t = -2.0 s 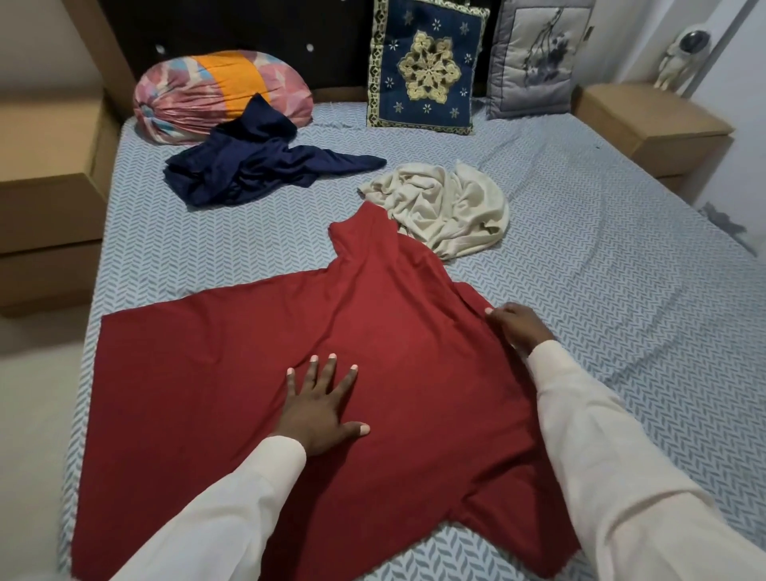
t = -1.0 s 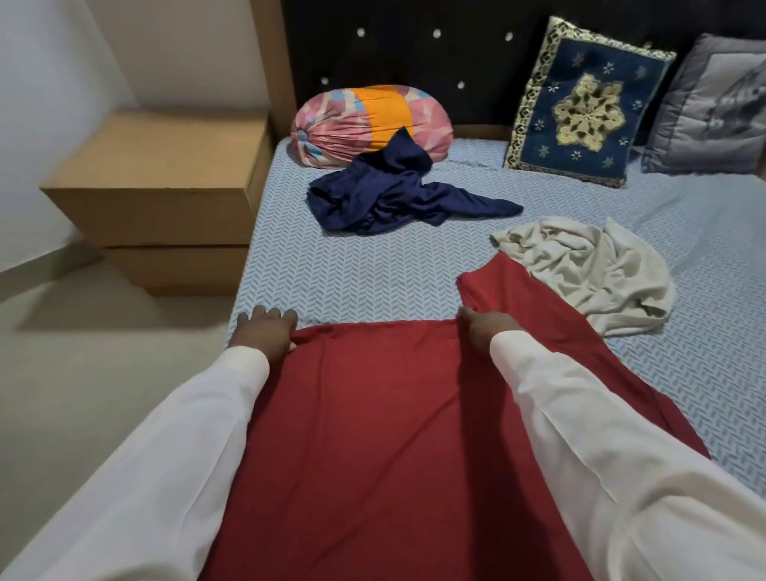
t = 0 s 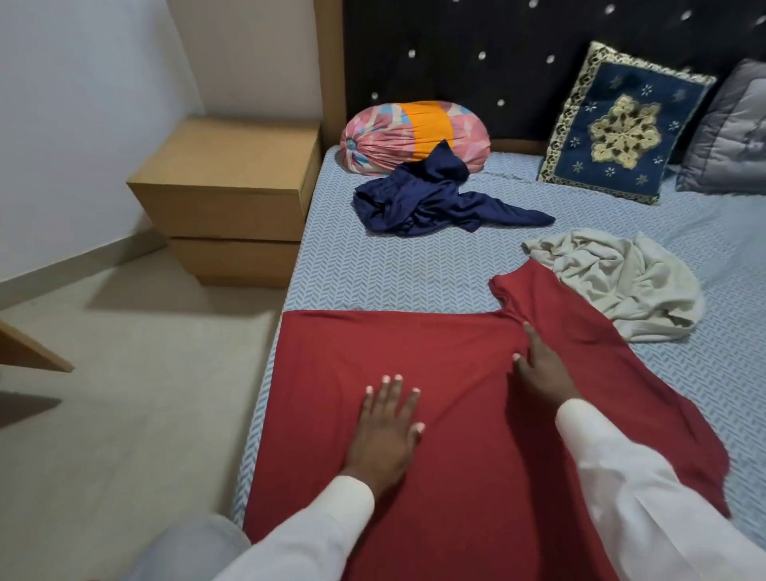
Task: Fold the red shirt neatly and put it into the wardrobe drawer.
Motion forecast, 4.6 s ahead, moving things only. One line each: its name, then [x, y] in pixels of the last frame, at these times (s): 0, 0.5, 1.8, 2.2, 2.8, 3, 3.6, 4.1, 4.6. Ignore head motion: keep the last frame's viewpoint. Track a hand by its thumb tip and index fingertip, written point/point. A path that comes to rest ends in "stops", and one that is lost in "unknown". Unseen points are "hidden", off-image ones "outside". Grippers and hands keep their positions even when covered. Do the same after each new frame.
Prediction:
red polo shirt: [461, 431] [477, 473] [479, 515] [472, 503] [469, 504] [469, 500] [481, 440] [474, 399] [476, 412]
left hand: [416, 432]/[411, 405] [461, 523]/[441, 490] outside outside outside outside [252, 516]/[254, 506] [271, 428]/[268, 428] [437, 529]/[433, 470]
right hand: [519, 358]/[530, 327] [709, 562]/[727, 556] outside outside outside outside [594, 527]/[589, 510] [550, 442]/[547, 437] [552, 555]/[597, 520]

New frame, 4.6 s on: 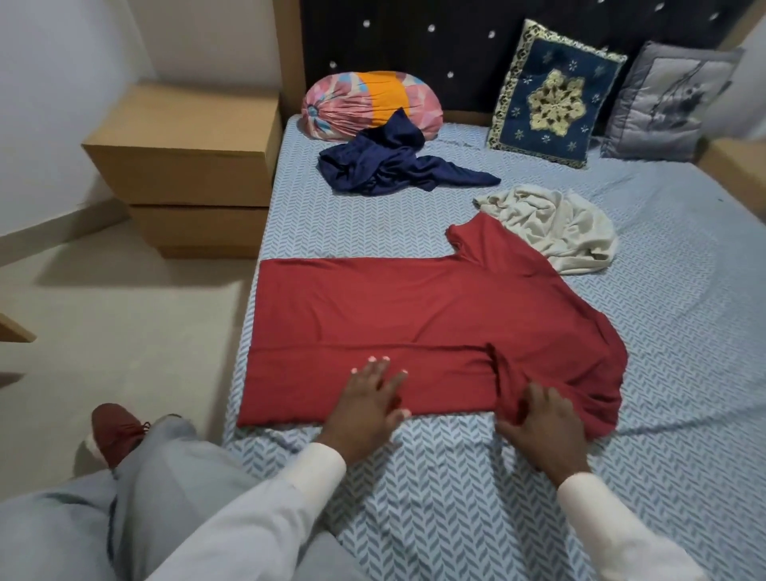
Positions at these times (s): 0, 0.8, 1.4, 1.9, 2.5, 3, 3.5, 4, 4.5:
red polo shirt: [437, 333] [427, 342] [427, 338] [427, 338] [427, 338] [406, 348] [419, 346] [436, 356] [439, 357]
left hand: [408, 410]/[403, 371] [429, 445]/[414, 411] [432, 442]/[416, 411] [367, 379]/[350, 352] [326, 327]/[311, 314] [285, 255]/[288, 248] [270, 292]/[278, 291] [258, 349]/[272, 340] [282, 350]/[284, 327]
right hand: [499, 427]/[532, 398] [621, 384]/[626, 388] [648, 377]/[642, 380] [528, 363]/[531, 354] [453, 287]/[459, 272] [448, 258]/[450, 252] [479, 281]/[478, 274] [493, 330]/[492, 322] [486, 345]/[488, 341]

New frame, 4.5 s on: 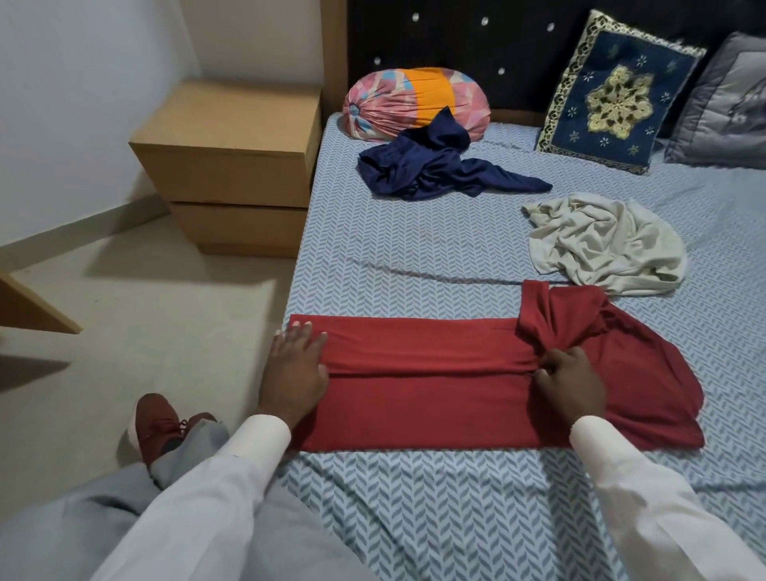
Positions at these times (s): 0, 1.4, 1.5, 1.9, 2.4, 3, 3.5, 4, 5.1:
red polo shirt: [485, 383] [459, 383] [457, 383] [456, 384] [459, 382] [459, 382] [459, 382] [459, 382] [499, 387]
left hand: [319, 368]/[321, 342] [448, 388]/[424, 344] [447, 388]/[423, 344] [448, 387]/[424, 344] [449, 388]/[425, 345] [455, 394]/[421, 321] [457, 393]/[415, 318] [374, 389]/[347, 357] [294, 430]/[289, 426]
right hand: [538, 375]/[540, 369] [664, 345]/[669, 338] [644, 335]/[649, 332] [609, 304]/[627, 303] [639, 336]/[658, 327] [594, 336]/[604, 326] [595, 334]/[616, 321] [603, 382]/[641, 376] [315, 375]/[332, 375]

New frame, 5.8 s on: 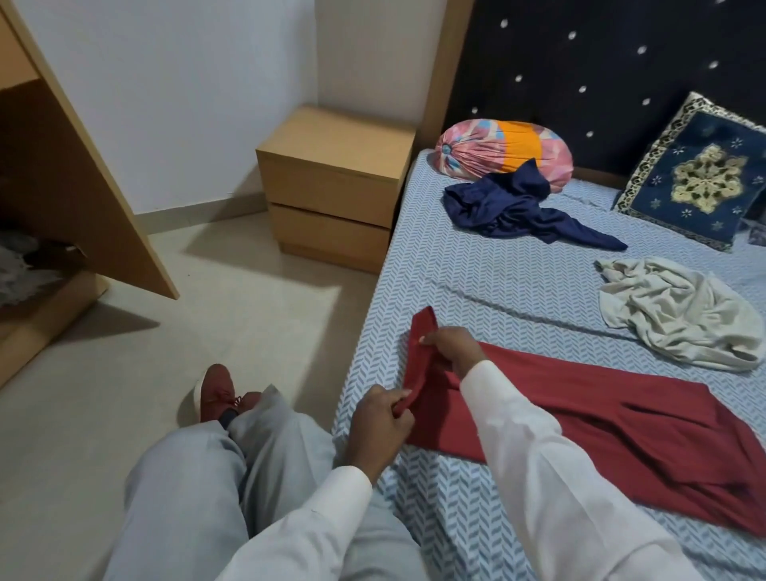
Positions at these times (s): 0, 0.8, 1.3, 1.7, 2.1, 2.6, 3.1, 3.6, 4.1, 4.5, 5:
red polo shirt: [580, 419] [590, 424] [592, 421] [592, 423] [589, 421] [538, 400] [504, 401] [492, 408] [517, 417] stops
left hand: [407, 415]/[414, 394] [438, 432]/[442, 407] [453, 445]/[451, 413] [467, 459]/[475, 443] [449, 427]/[433, 424] [366, 386]/[356, 399] [359, 404]/[347, 374] [411, 440]/[427, 389] [432, 472]/[456, 425] [441, 467]/[459, 419] [454, 453]/[465, 415]
right hand: [421, 345]/[425, 346] [452, 367]/[462, 361] [436, 365]/[425, 345] [458, 369]/[460, 355] [412, 369]/[445, 356] [359, 336]/[362, 325] [376, 344]/[370, 325] [541, 404]/[537, 355] [607, 442]/[590, 394] [610, 445]/[600, 403] [601, 473]/[632, 436]

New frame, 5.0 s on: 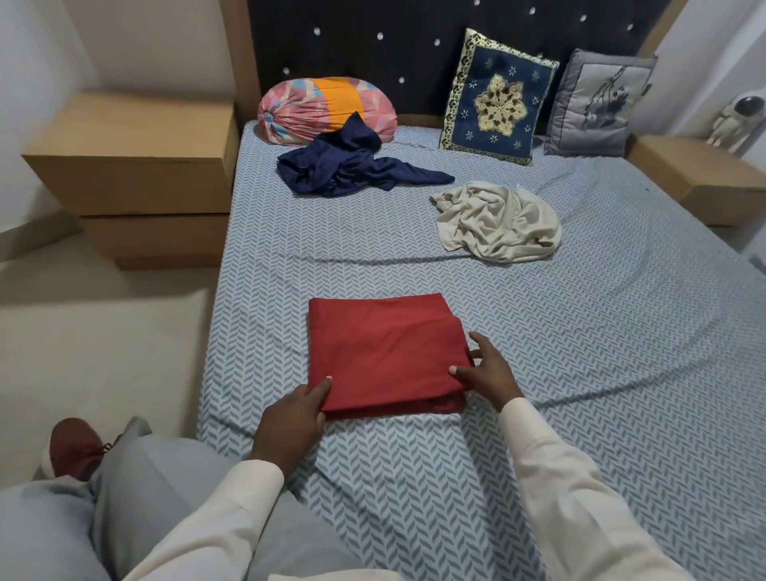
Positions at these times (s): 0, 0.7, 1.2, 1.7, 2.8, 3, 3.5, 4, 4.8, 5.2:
red polo shirt: [387, 356] [384, 355] [379, 354] [359, 360] [380, 357] [336, 380] [315, 375] [314, 376] [340, 392] [347, 394]
left hand: [323, 407]/[327, 369] [332, 405]/[327, 380] [325, 386]/[308, 386] [321, 407]/[302, 420] [299, 385]/[293, 395] [233, 357]/[228, 366] [373, 468]/[350, 396] [362, 445]/[334, 398] [227, 360]/[239, 325] [298, 361]/[267, 372]
right hand: [449, 373]/[469, 335] [429, 343]/[430, 317] [375, 298]/[381, 284] [313, 314]/[313, 305] [433, 358]/[438, 356] [411, 397]/[410, 403] [428, 378]/[391, 361] [403, 365]/[380, 350] [438, 335]/[422, 323] [390, 358]/[408, 364]

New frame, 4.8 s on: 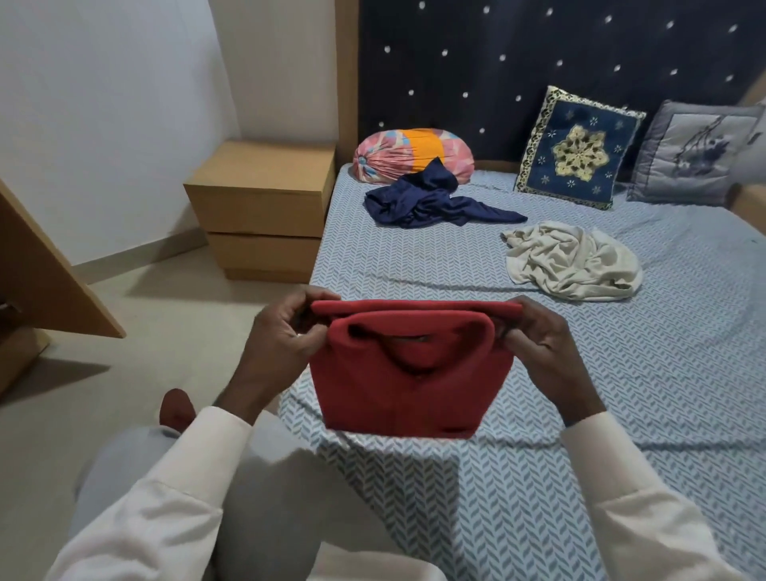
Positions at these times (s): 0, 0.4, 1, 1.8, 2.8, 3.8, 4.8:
red polo shirt: [409, 369] [407, 396] [408, 397] [408, 399] [409, 399] [410, 383] [411, 385]
left hand: [327, 327]/[339, 302] [368, 358]/[340, 367] [357, 415]/[343, 411] [365, 334]/[358, 325] [361, 328]/[362, 324] [379, 398]/[358, 410] [343, 438]/[329, 411]
right hand: [498, 336]/[485, 322] [450, 369]/[467, 378] [456, 411]/[475, 410] [457, 344]/[457, 341] [463, 342]/[461, 337] [443, 428]/[459, 417] [464, 466]/[482, 451]

